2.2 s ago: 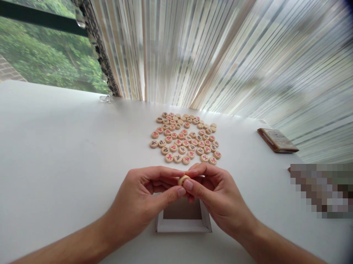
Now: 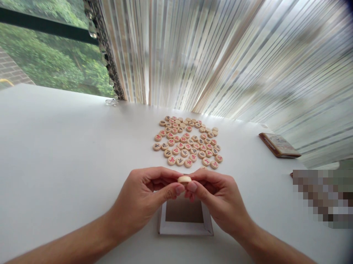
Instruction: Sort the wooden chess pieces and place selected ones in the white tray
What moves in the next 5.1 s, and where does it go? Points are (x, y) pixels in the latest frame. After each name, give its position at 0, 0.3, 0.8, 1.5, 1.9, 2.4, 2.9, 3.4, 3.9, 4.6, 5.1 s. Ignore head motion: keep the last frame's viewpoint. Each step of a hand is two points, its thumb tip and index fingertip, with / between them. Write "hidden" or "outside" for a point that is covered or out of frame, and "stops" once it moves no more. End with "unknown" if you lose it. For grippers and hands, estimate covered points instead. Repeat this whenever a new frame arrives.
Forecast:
round wooden chess piece with black 将 character: (185, 180) (184, 185) (186, 193) (191, 193) (188, 192) (188, 190) (175, 166) (184, 189) (186, 177) (170, 181) (170, 181)
left hand: (188, 191)/(189, 180) (189, 196)/(190, 177) (193, 201)/(202, 188) (189, 200)/(200, 184) (190, 201)/(197, 182) (189, 201)/(196, 183) (173, 172)/(173, 166) (173, 187)/(184, 186) (166, 166)/(168, 164) (165, 167)/(170, 165) (165, 167)/(171, 165)
right hand: (183, 188)/(182, 185) (182, 189)/(185, 196) (180, 196)/(187, 200) (179, 209)/(189, 195) (180, 204)/(187, 194) (181, 206)/(186, 194) (191, 177)/(186, 174) (180, 204)/(179, 184) (186, 183)/(185, 174) (174, 184)/(171, 178) (174, 183)/(169, 178)

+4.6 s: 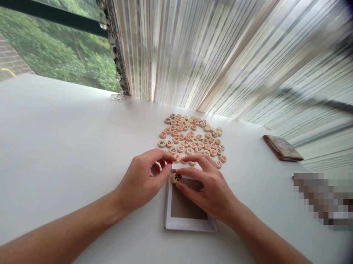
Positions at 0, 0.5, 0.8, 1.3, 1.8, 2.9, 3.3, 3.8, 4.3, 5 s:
round wooden chess piece with red 士 character: hidden hidden hidden hidden hidden hidden (181, 116) (194, 173) (193, 181) (196, 184)
left hand: (171, 164)/(177, 162) (171, 164)/(177, 162) (171, 164)/(177, 163) (169, 158)/(172, 157) (164, 126)/(165, 123) unknown
right hand: (180, 180)/(176, 175) (179, 180)/(175, 175) (180, 181)/(174, 174) (192, 170)/(189, 163) (196, 163)/(193, 161) (197, 160)/(194, 161) (199, 160)/(196, 160) (196, 178)/(193, 174) (195, 190)/(195, 181) (196, 190)/(195, 183)

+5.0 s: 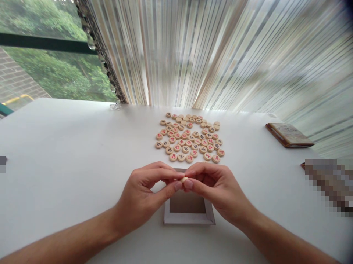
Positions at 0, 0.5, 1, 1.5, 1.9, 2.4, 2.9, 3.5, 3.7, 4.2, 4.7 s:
left hand: (181, 184)/(189, 179) (182, 184)/(184, 171) (183, 187)/(187, 175) (184, 186)/(187, 182) (184, 183)/(185, 170) (185, 190)/(190, 177) (187, 194)/(194, 180) (186, 190)/(187, 180) (184, 188)/(183, 178) (180, 182)/(181, 171) (181, 185)/(182, 174)
right hand: (183, 185)/(184, 180) (186, 179)/(182, 169) (183, 199)/(184, 177) (182, 189)/(183, 183) (185, 181)/(180, 166) (182, 201)/(184, 178) (181, 196)/(186, 184) (182, 192)/(178, 176) (183, 190)/(179, 175) (184, 187)/(184, 168) (182, 190)/(181, 173)

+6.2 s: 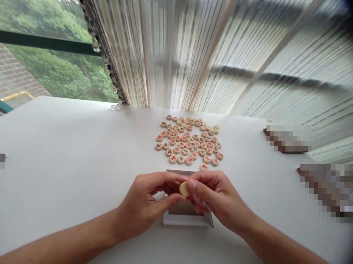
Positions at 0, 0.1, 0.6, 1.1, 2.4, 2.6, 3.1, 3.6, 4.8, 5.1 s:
round wooden chess piece with red 士 character: (185, 189) (184, 187) (187, 191) (185, 191) (181, 183) (183, 186) (188, 176) (183, 180) stops
left hand: (185, 198)/(191, 184) (185, 197)/(190, 182) (183, 197)/(189, 185) (183, 199)/(190, 184) (174, 185)/(182, 186) (175, 187)/(184, 189) (163, 171)/(173, 169) (161, 168)/(170, 167) stops
right hand: (185, 183)/(180, 195) (186, 183)/(178, 192) (179, 210)/(186, 195) (179, 200)/(184, 196) (184, 191)/(177, 180) (180, 195)/(179, 183) (189, 181)/(188, 176) (184, 184)/(183, 180) (182, 182)/(181, 180) (181, 186)/(176, 182)

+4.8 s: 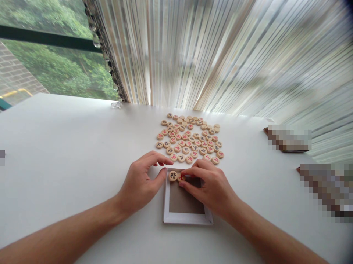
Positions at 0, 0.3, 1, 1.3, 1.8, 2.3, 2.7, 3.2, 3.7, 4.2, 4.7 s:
left hand: (164, 168)/(172, 165) (163, 167)/(171, 165) (163, 167)/(171, 165) (163, 167)/(171, 165) (163, 168)/(170, 165) (163, 167)/(171, 164) (162, 165)/(169, 163) (151, 146)/(154, 143) stops
right hand: (183, 180)/(181, 178) (182, 184)/(177, 181) (179, 189)/(170, 180) (179, 189)/(171, 180) (184, 178)/(181, 176) (183, 179)/(181, 178) (185, 178)/(182, 178) (188, 174)/(184, 176) (191, 167)/(189, 173) stops

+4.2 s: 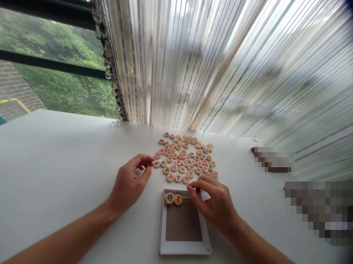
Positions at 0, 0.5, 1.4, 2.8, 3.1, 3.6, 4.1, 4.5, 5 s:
round wooden chess piece with red 士 character: (211, 181) (211, 181) (211, 181) (206, 173) (199, 172) (175, 159) (173, 159) (174, 162) (174, 162)
left hand: (151, 165)/(153, 162) (152, 165)/(153, 162) (151, 167)/(154, 163) (152, 168)/(155, 163) (154, 170)/(159, 166) (176, 164)/(174, 160) (174, 161)/(176, 162) (175, 165)/(178, 162) (174, 164)/(179, 161)
right hand: (190, 186)/(189, 193) (191, 186)/(189, 194) (206, 164)/(206, 171) (202, 171)/(208, 173) (198, 172)/(197, 165) (177, 162)/(179, 158) (175, 162)/(174, 160) (174, 166)/(177, 161) (176, 164)/(175, 161)

